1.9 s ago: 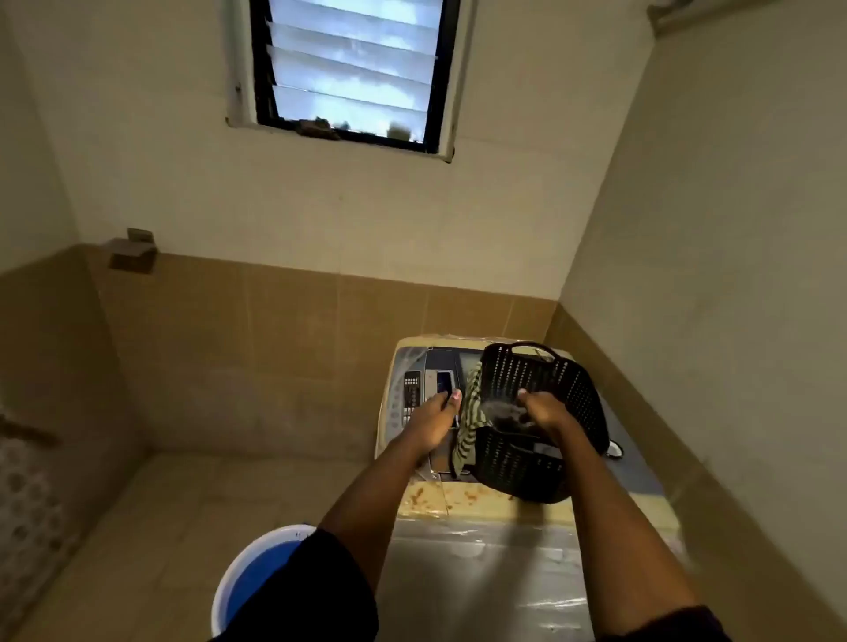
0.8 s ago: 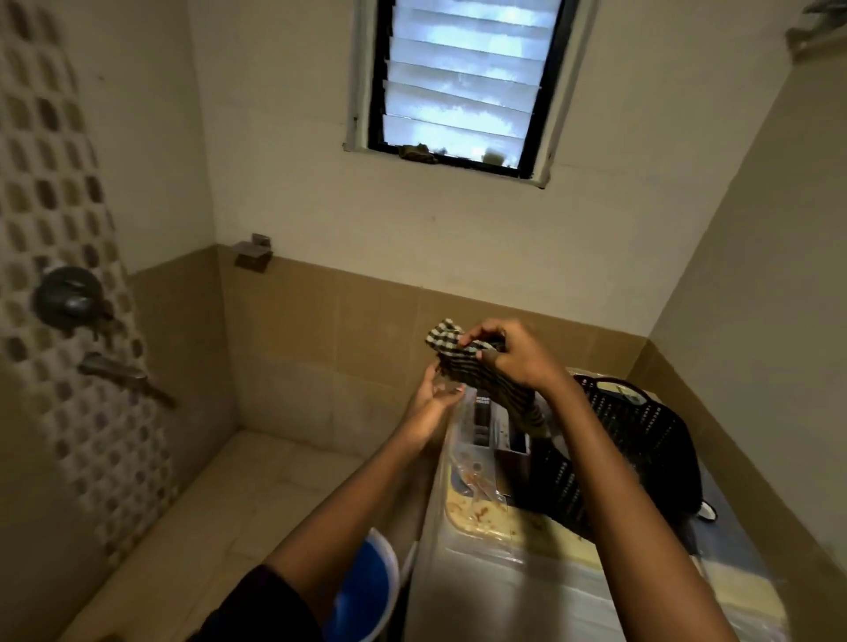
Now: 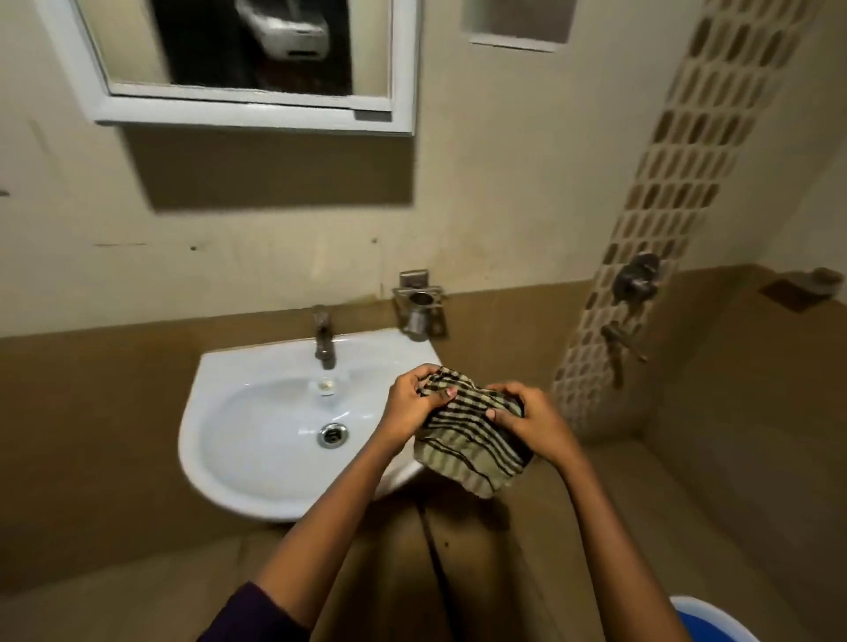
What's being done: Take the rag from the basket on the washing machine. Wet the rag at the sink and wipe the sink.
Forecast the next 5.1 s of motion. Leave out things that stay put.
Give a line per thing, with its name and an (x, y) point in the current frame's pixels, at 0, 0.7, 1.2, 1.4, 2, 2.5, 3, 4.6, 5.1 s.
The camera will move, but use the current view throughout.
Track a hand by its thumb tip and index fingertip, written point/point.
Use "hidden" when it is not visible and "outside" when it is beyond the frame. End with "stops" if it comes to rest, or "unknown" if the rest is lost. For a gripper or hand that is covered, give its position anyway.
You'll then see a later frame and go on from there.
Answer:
green and black checked rag: (470, 432) (414, 419) (422, 385) (405, 360) (356, 360) (308, 372) (232, 377) (416, 399) (380, 412)
left hand: (457, 394)/(453, 381) (411, 380)/(418, 368) (369, 360)/(376, 352) (324, 360)/(337, 345) (209, 408)/(188, 400) (193, 438)/(185, 421) (184, 412)/(169, 413) (197, 426)/(176, 413) (196, 427)/(174, 415)
right hand: (487, 416)/(482, 393) (442, 396)/(444, 396) (418, 375)/(439, 374) (407, 343)/(423, 351) (339, 362)/(340, 354) (298, 373)/(296, 367) (199, 386)/(202, 381) (428, 415)/(436, 422) (382, 436)/(377, 419)

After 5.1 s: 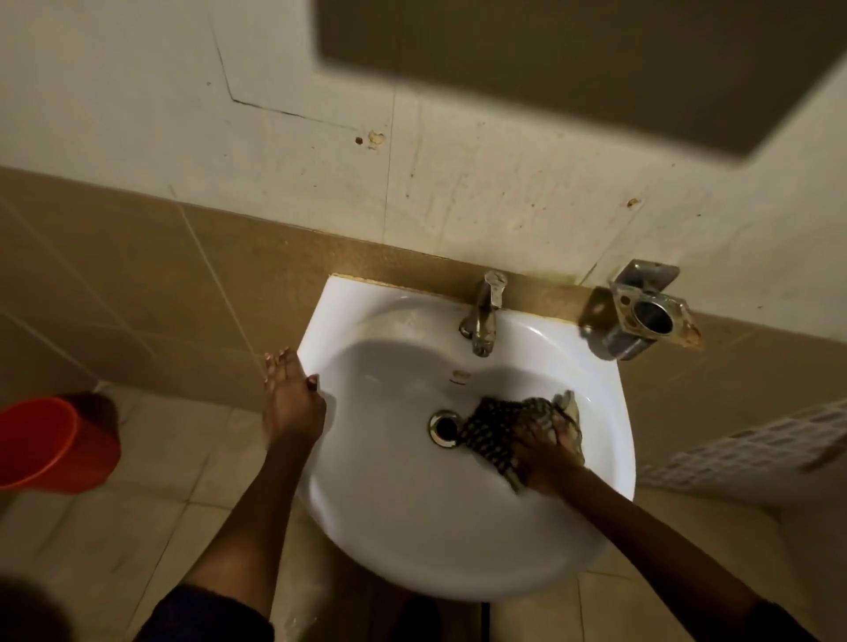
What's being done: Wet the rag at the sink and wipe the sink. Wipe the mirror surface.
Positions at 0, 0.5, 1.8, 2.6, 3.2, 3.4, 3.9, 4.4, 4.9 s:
green and black checked rag: (516, 432) (364, 413) (435, 401) (387, 515) (548, 422) (544, 439) (527, 422) hidden hidden
left hand: (305, 379)/(286, 352) (309, 364)/(288, 348) (321, 363)/(287, 349) (318, 363)/(297, 356) (556, 398)/(552, 382) (557, 407)/(566, 372) (582, 358)/(572, 319) unknown
right hand: (511, 467)/(507, 431) (322, 420)/(350, 402) (437, 432)/(449, 406) (400, 493)/(388, 487) (555, 425)/(541, 358) (551, 441)/(584, 367) (539, 412)/(517, 379) unknown

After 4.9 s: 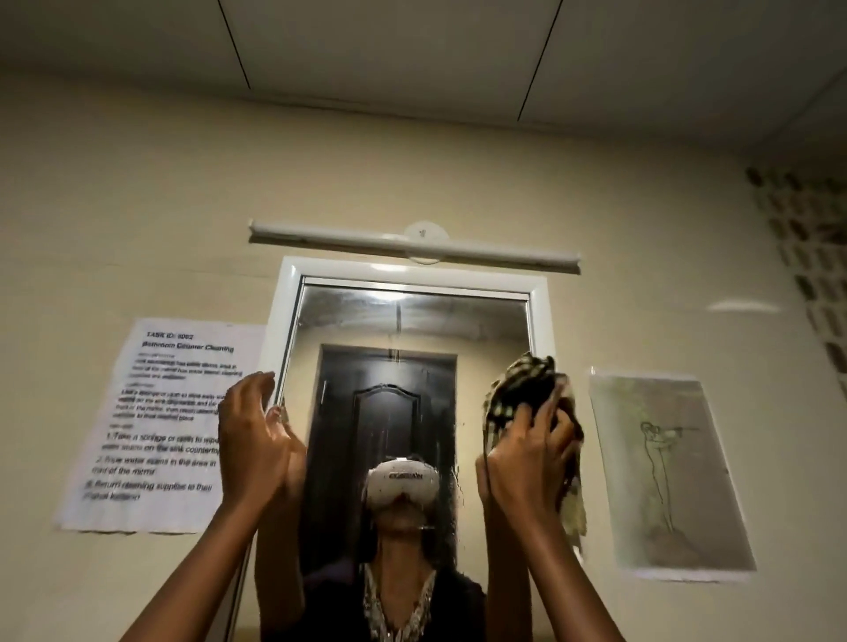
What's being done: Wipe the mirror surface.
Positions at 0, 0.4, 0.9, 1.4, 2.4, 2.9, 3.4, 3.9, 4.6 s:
green and black checked rag: (532, 430) (524, 317) (310, 316) (506, 352) (330, 417) (519, 536) (276, 502) (503, 500) (325, 538)
left hand: (272, 410)/(267, 372) (265, 410)/(260, 376) (238, 405)/(230, 369) (251, 400)/(252, 375) (224, 415)/(238, 398) (236, 466)/(235, 450) (165, 455)/(213, 460) (234, 475)/(235, 469) (221, 448)/(237, 480)
right hand: (504, 449)/(518, 421) (493, 303)/(521, 279) (264, 317)/(261, 283) (473, 343)/(499, 312) (297, 429)/(291, 385) (482, 519)/(518, 486) (219, 519)/(223, 466) (469, 511)/(494, 462) (269, 550)/(286, 494)

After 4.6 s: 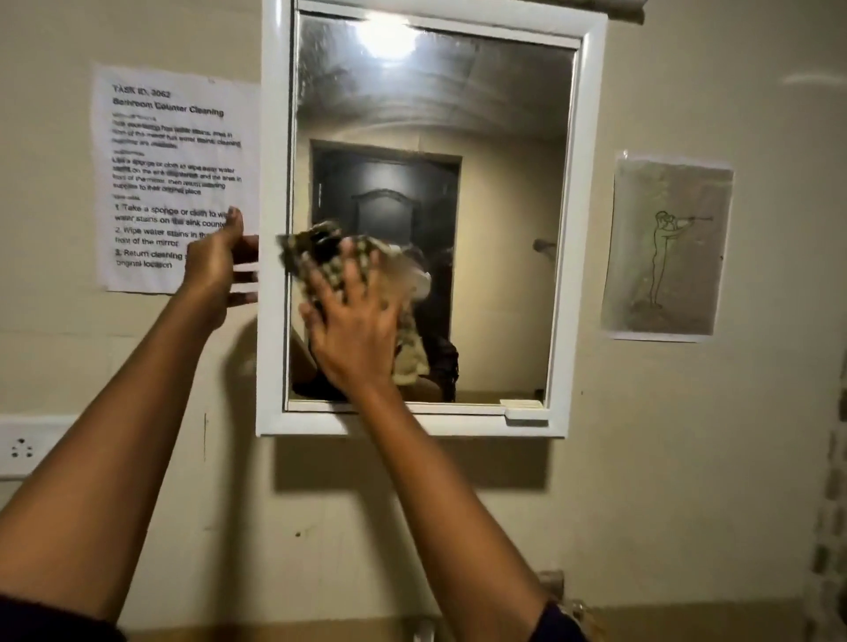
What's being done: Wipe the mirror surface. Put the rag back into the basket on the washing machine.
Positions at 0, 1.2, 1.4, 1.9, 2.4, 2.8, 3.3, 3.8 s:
green and black checked rag: (357, 294) (560, 338) (556, 404) (337, 465) (549, 559) outside hidden hidden
left hand: (244, 210)/(268, 242) (282, 236)/(276, 259) (284, 235)/(276, 262) (279, 242)/(271, 262) (539, 577)/(538, 567) outside unknown
right hand: (310, 301)/(317, 257) (550, 359)/(554, 316) (554, 428)/(560, 392) (376, 513)/(339, 445) (541, 535)/(569, 484) outside unknown

